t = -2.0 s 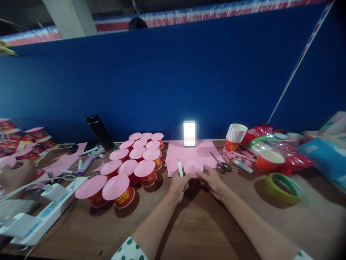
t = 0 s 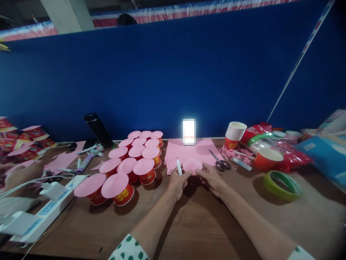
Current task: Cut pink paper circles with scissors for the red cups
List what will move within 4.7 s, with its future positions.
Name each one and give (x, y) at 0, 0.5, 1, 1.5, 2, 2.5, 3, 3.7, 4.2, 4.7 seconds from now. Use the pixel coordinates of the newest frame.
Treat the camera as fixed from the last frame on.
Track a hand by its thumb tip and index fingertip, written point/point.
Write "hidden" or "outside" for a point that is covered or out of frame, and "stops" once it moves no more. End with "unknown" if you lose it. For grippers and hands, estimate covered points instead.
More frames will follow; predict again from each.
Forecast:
pink paper circle: (192, 166) (192, 165) (192, 165) (193, 166) (193, 166) (194, 167) (195, 167) (198, 190) stops
white marker pen: (179, 168) (179, 167) (179, 167) (180, 168) (181, 169) (180, 168) (180, 169) (190, 200) (186, 198) (177, 193)
left hand: (193, 170)/(188, 166) (193, 170)/(188, 166) (193, 171)/(188, 166) (194, 171)/(188, 167) (195, 172)/(189, 167) (193, 170)/(189, 165) (193, 172)/(188, 165) (192, 200)/(197, 199) (187, 197)/(192, 193) (181, 188)/(183, 192)
right hand: (196, 170)/(197, 168) (195, 170)/(197, 167) (195, 171)/(196, 167) (195, 171)/(195, 167) (195, 172)/(194, 164) (196, 171)/(195, 165) (200, 170)/(200, 166) (209, 205)/(202, 200) (211, 205)/(204, 199) unknown

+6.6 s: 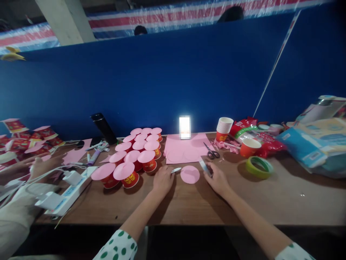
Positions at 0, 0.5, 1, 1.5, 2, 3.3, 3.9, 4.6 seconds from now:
white marker pen: (175, 170) (171, 170) (161, 170) (161, 168) (159, 173) stops
white and blue glue stick: (205, 168) (205, 168) (205, 167) (205, 167) (191, 179) (203, 187) (203, 166) (199, 159)
left hand: (173, 172)/(174, 170) (170, 172)/(169, 172) (162, 172)/(161, 168) (174, 173)/(174, 170) (186, 171)/(193, 169) (173, 176)/(177, 180) (184, 169)/(185, 171) (185, 167)/(186, 168)
right hand: (205, 172)/(204, 165) (205, 172)/(204, 165) (205, 171)/(204, 165) (204, 170)/(202, 164) (191, 175)/(188, 181) (202, 189)/(201, 189) (201, 168)/(203, 166) (198, 159)/(198, 160)

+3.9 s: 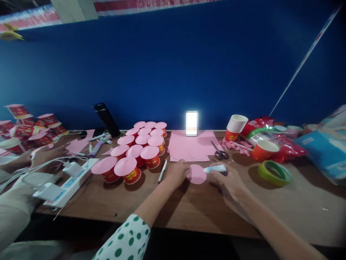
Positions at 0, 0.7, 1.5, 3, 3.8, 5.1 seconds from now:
white and blue glue stick: (215, 169) (209, 161) (206, 165) (200, 170) stops
right hand: (211, 170)/(212, 168) (207, 159)/(206, 161) (202, 164)/(202, 166) (195, 174)/(199, 175) stops

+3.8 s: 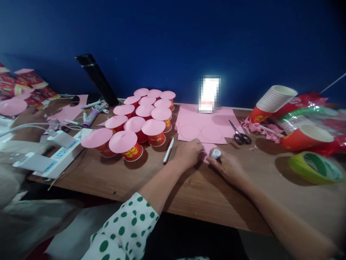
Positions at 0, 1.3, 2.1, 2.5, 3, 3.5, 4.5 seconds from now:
white and blue glue stick: (214, 155) (215, 154) (214, 144) (212, 144) (212, 144) (226, 141) (213, 151)
left hand: (204, 152)/(203, 153) (203, 153)/(203, 153) (211, 140)/(209, 141) (210, 140)/(207, 143) (210, 141)/(207, 143) (216, 148)/(210, 133) (204, 153)/(204, 153)
right hand: (208, 158)/(211, 159) (211, 156)/(212, 159) (215, 154)/(220, 146) (219, 153)/(218, 146) (218, 152)/(216, 147) (227, 145)/(229, 140) (212, 156)/(208, 150)

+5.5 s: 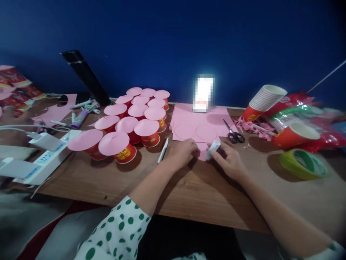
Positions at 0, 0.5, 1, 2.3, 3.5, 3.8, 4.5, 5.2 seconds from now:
white and blue glue stick: (213, 148) (208, 151) (214, 148) (209, 150) (214, 153) (213, 151) (234, 144) (250, 139)
left hand: (196, 153)/(199, 153) (197, 153)/(199, 153) (193, 153)/(198, 153) (196, 153)/(199, 153) (197, 153)/(199, 153) (197, 153)/(199, 154) (200, 150)/(199, 148) (196, 152)/(192, 148)

